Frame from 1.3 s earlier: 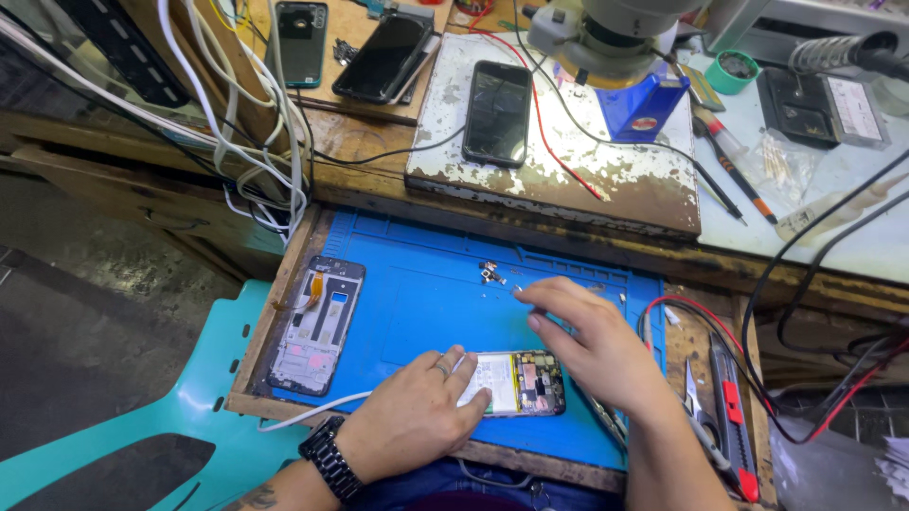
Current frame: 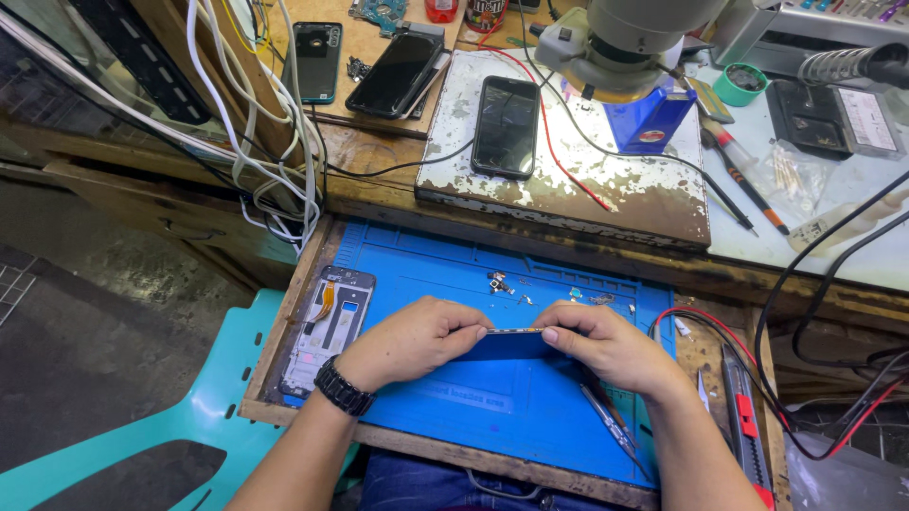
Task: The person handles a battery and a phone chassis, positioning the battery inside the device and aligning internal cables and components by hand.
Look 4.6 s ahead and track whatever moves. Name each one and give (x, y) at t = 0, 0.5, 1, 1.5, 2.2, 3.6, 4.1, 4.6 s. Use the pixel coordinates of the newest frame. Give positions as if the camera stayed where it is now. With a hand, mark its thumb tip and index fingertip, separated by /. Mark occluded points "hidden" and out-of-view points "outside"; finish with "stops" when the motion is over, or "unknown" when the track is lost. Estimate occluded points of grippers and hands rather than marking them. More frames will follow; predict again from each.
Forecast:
right hand: (544, 336)/(535, 339) (544, 339)/(536, 341) (559, 320)/(539, 339) (555, 322)/(538, 341) (551, 333)/(541, 342) (546, 339)/(539, 345) (546, 341)/(541, 349) (563, 325)/(551, 328)

